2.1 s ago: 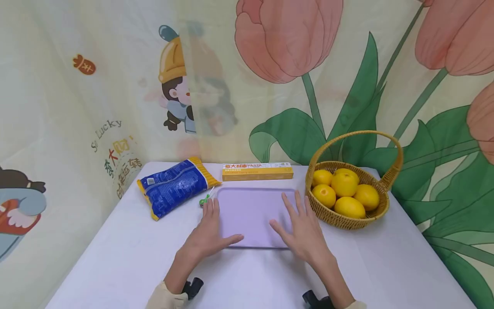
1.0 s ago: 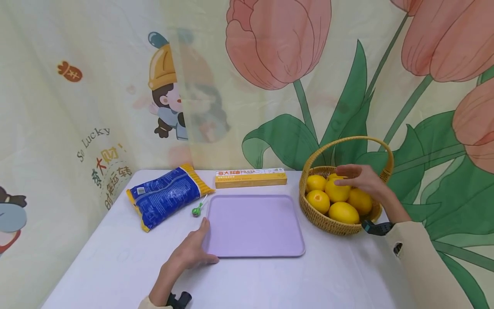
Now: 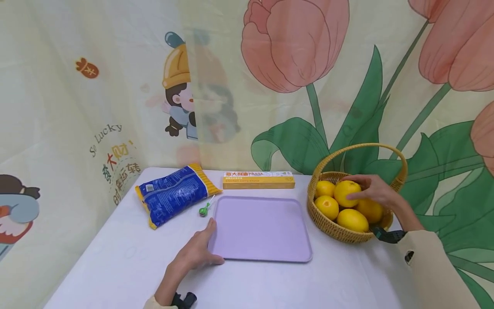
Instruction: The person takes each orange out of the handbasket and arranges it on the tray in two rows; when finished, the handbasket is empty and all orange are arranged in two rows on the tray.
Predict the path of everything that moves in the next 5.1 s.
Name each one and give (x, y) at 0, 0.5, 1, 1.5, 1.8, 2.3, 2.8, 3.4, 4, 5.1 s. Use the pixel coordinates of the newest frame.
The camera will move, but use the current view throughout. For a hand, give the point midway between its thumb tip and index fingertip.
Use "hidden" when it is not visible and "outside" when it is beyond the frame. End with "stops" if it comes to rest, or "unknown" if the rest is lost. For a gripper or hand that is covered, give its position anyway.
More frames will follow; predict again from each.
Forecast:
orange: (347, 193) (349, 187) (292, 197) (240, 200) (236, 202) (234, 199) stops
right hand: (344, 188) (347, 182) (287, 193) (235, 196) (230, 197) (229, 196) (233, 193) (300, 179) (343, 172) (345, 190)

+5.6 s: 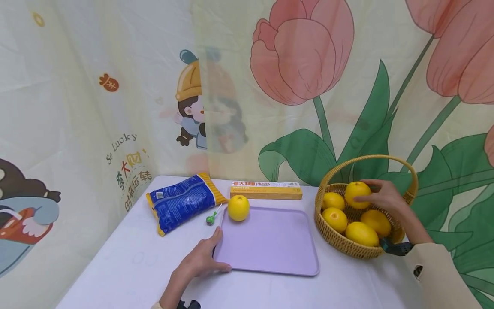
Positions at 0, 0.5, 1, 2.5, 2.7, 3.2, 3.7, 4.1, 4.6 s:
orange: (358, 195) (359, 198) (332, 201) (270, 209) (271, 209) (272, 212) stops
right hand: (357, 189) (358, 194) (331, 196) (267, 206) (268, 206) (269, 206) (268, 208) (279, 201) (333, 198)

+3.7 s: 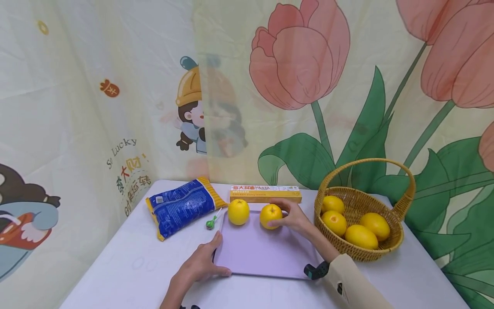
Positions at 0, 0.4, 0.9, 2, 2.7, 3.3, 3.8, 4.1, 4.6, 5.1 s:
orange: (332, 205) (332, 205) (332, 205) (332, 203) (336, 204) (342, 199) (347, 194) (342, 198) (312, 210) (300, 213)
right hand: (268, 211) (279, 204) (332, 201) (332, 199) (333, 204) (339, 195) (345, 188) (341, 192) (309, 205) (295, 208)

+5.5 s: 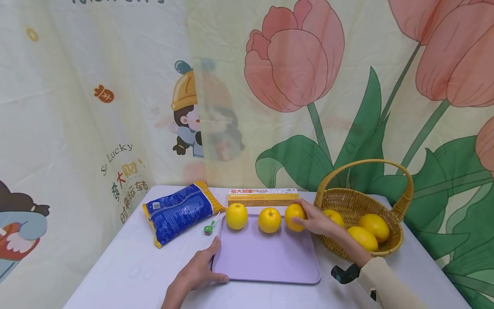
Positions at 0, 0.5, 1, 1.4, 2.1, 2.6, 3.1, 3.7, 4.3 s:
orange: (333, 219) (333, 219) (333, 219) (333, 219) (333, 219) (333, 219) (332, 223) (336, 215) (313, 229)
right hand: (290, 212) (289, 213) (290, 212) (292, 211) (332, 209) (327, 213) (326, 220) (335, 210) (310, 223)

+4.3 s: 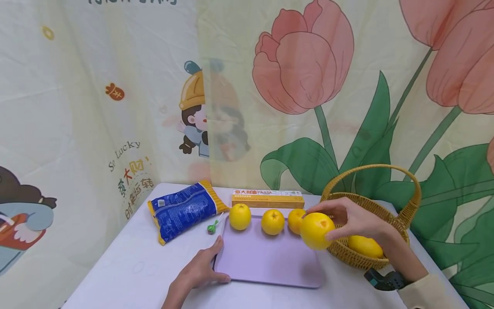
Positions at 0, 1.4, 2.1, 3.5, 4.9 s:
orange: (317, 231) (237, 260) stops
orange: (365, 245) (365, 245) (365, 245) (364, 244) (340, 213)
right hand: (314, 226) (233, 251) (231, 253) (361, 237) (332, 207)

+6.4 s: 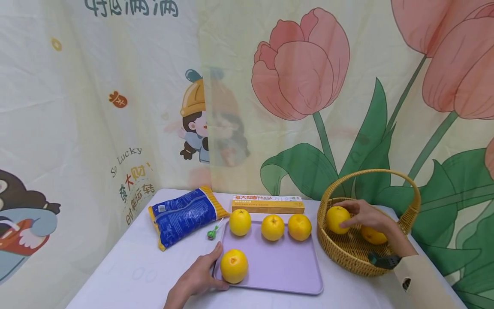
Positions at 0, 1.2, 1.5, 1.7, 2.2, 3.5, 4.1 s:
orange: (338, 220) (307, 250) (290, 256) (280, 264) (275, 268) (279, 263) (280, 263)
right hand: (336, 217) (306, 247) (289, 255) (279, 261) (273, 266) (273, 260) (277, 259)

